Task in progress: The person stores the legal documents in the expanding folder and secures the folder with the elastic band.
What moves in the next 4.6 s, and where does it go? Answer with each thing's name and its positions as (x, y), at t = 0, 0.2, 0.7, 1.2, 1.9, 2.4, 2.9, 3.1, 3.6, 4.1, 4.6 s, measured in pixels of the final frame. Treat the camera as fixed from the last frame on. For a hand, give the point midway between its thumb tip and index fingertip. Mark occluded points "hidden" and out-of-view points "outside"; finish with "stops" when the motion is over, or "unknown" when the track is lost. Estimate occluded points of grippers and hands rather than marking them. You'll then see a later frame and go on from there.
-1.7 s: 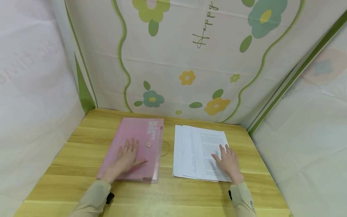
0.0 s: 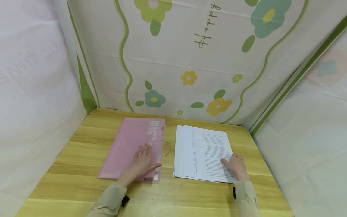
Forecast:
left hand: (154, 156) (155, 157) (155, 158) (154, 159) (154, 159) (153, 160) (154, 160) (154, 159) (153, 151) (151, 150) (147, 146)

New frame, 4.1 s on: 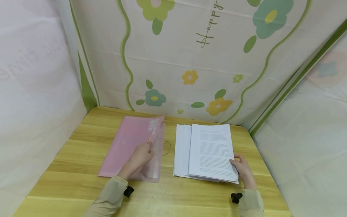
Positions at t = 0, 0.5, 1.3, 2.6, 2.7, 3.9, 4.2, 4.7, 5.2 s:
bunch of printed white documents: (212, 151) (208, 149) (201, 146) (190, 142) (189, 142) (178, 141) (177, 141) (177, 139) (172, 143)
left hand: (152, 150) (147, 145) (144, 144) stops
right hand: (232, 159) (228, 158) (220, 155) (209, 150) (209, 150) (198, 148) (197, 148) (196, 146) (192, 148)

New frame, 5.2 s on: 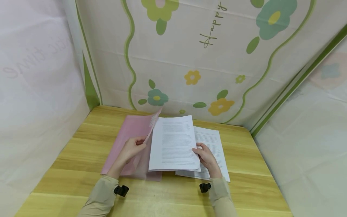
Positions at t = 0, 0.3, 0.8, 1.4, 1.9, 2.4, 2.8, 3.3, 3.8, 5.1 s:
bunch of printed white documents: (173, 143) (171, 143) (171, 147) (169, 144) (168, 140) (168, 141) (167, 142) (166, 141) (163, 141) (158, 142)
right hand: (194, 148) (191, 148) (190, 146) (186, 145) (186, 141) (185, 140) (184, 141) (180, 139) (177, 139) (176, 139)

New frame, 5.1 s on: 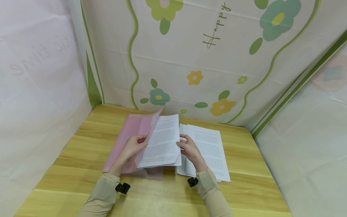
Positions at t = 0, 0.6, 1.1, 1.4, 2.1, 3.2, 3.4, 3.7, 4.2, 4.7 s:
bunch of printed white documents: (159, 141) (158, 141) (155, 141) (154, 141) (153, 142) (149, 143) (149, 143) (149, 142) (147, 143) (147, 143)
right hand: (177, 139) (177, 140) (173, 140) (173, 141) (170, 144) (163, 146) (163, 146) (163, 146) (160, 145) (158, 146)

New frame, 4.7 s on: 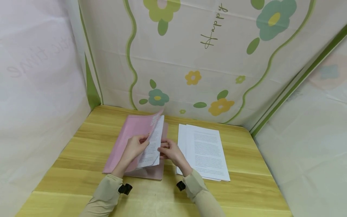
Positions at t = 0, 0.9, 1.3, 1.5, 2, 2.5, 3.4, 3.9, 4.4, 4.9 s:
right hand: (157, 146) (154, 150) (161, 149) (165, 149) (178, 149) (189, 150) (203, 155) (210, 157) (216, 157) (220, 159)

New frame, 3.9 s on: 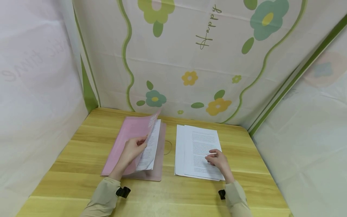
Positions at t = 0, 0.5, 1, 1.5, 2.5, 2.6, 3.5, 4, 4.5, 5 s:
right hand: (208, 156) (214, 157) (219, 159) (220, 161) (220, 164) (220, 164) (221, 164) (224, 161) stops

